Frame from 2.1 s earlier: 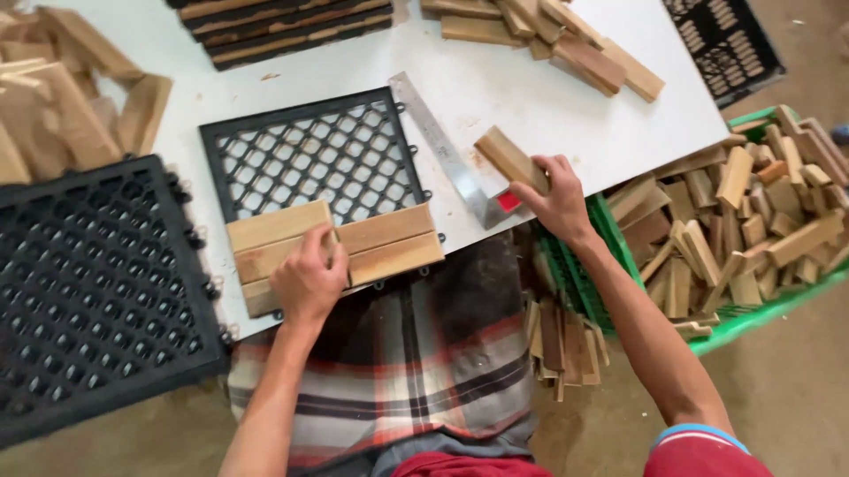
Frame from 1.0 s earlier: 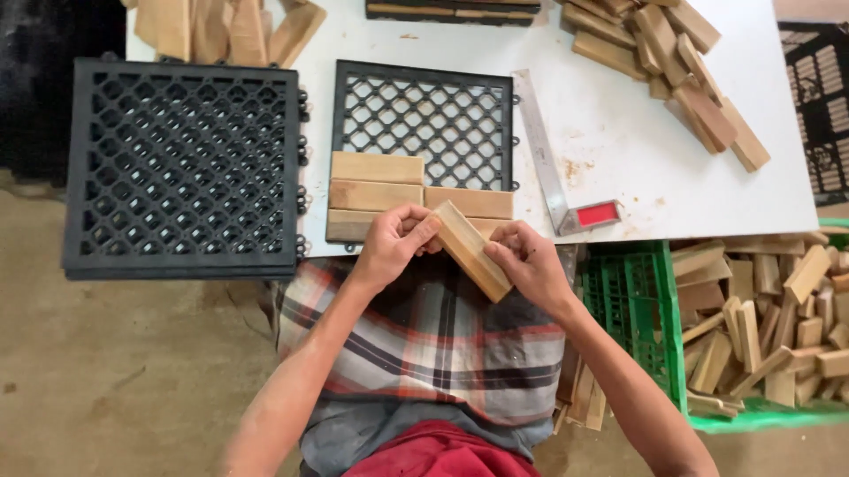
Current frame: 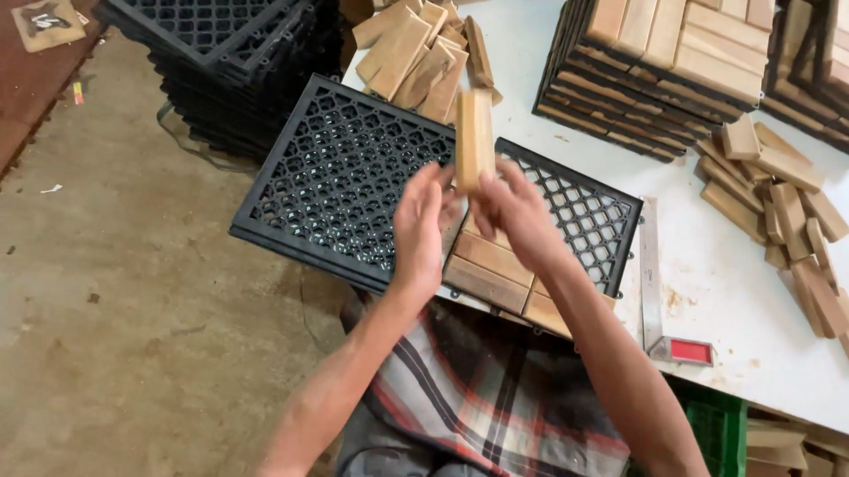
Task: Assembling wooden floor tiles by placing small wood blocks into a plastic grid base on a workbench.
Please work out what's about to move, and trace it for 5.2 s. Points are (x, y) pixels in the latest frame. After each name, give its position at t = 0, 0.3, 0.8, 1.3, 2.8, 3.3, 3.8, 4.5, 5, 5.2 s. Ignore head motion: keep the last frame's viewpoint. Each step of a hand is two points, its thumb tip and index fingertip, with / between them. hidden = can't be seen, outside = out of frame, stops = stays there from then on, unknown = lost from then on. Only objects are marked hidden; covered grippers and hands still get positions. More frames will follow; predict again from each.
light tan wood block: (474, 139) (437, 54) stops
reddish-brown wood block: (821, 297) (821, 297) (827, 294) (797, 295) (581, 300) (576, 303) (572, 293) (566, 262) stops
left hand: (437, 182)/(436, 164) (495, 229)/(489, 208) (504, 253)/(497, 227) (513, 254)/(499, 227) (577, 300)/(565, 269) (567, 280)/(565, 280) (543, 275)/(547, 275) (539, 263)/(548, 255) (539, 268)/(550, 261) (540, 267)/(551, 262)
right hand: (484, 174)/(476, 159) (502, 218)/(508, 192) (797, 311)/(828, 303) (783, 317)/(807, 320) (598, 336)/(625, 300) (589, 338)/(622, 304) (603, 321)/(626, 292) (600, 281)/(614, 260) (609, 297)/(630, 279) (559, 304)/(582, 279)

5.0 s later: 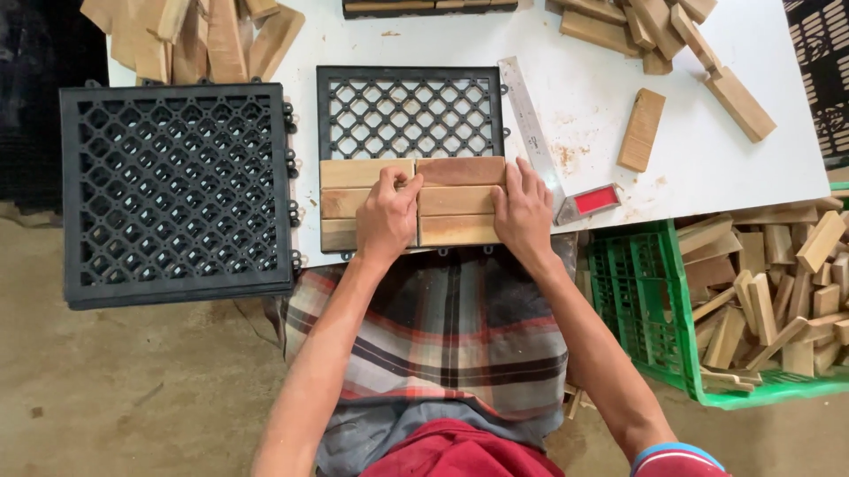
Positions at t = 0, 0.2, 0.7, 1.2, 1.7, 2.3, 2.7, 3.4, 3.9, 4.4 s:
reddish-brown wood block: (460, 171) (460, 170) (456, 172) (450, 172) (459, 184) (136, 14) (136, 14) (136, 14) hidden hidden
golden-brown wood block: (641, 130) (641, 130) (641, 130) (641, 130) (641, 130) (641, 130) (641, 130) (586, 154) (470, 193) (456, 175)
left hand: (412, 196)/(421, 182) (411, 195)/(422, 183) (406, 196)/(419, 190) (407, 196)/(417, 193) (432, 218)/(423, 217) (241, 147)/(243, 144) (395, 210)/(386, 194) (417, 206)/(409, 187) (425, 179)/(423, 178) (410, 182)/(418, 175)
right hand: (495, 190)/(508, 163) (448, 222)/(456, 187) (457, 215)/(469, 181) (464, 183)/(472, 171) (475, 190)/(465, 210) (233, 119)/(252, 90) (522, 147)/(527, 131) (608, 156)/(581, 161) (504, 183)/(500, 179) (473, 183)/(478, 158)

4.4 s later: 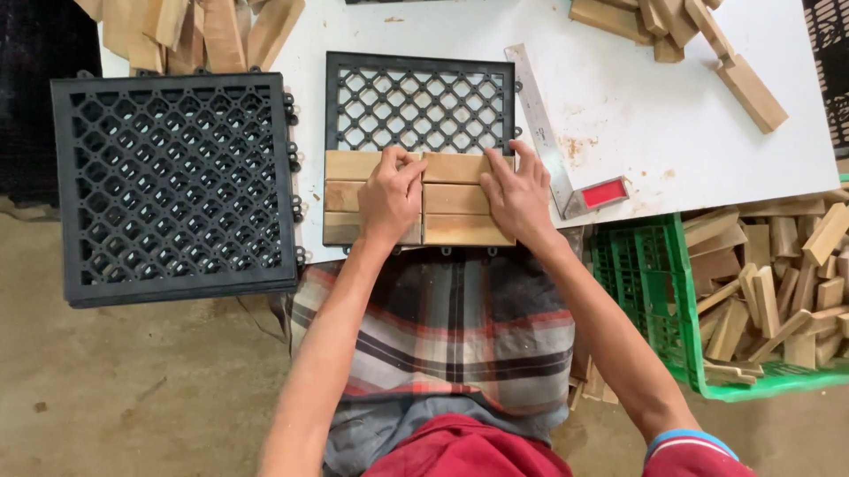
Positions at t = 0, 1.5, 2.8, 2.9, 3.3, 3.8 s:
pale long wood block: (752, 94) (767, 88) (477, 194) (475, 187) (477, 140) (466, 146)
left hand: (418, 176)/(425, 168) (424, 188)/(407, 161) (430, 178)/(436, 171) (428, 174)/(433, 164) (431, 129)/(421, 112) (423, 153)/(431, 143)
right hand: (481, 177)/(487, 151) (744, 126)/(793, 103) (536, 170)/(514, 198) (530, 168)/(516, 196) (524, 139)/(518, 133) (481, 156)/(483, 127)

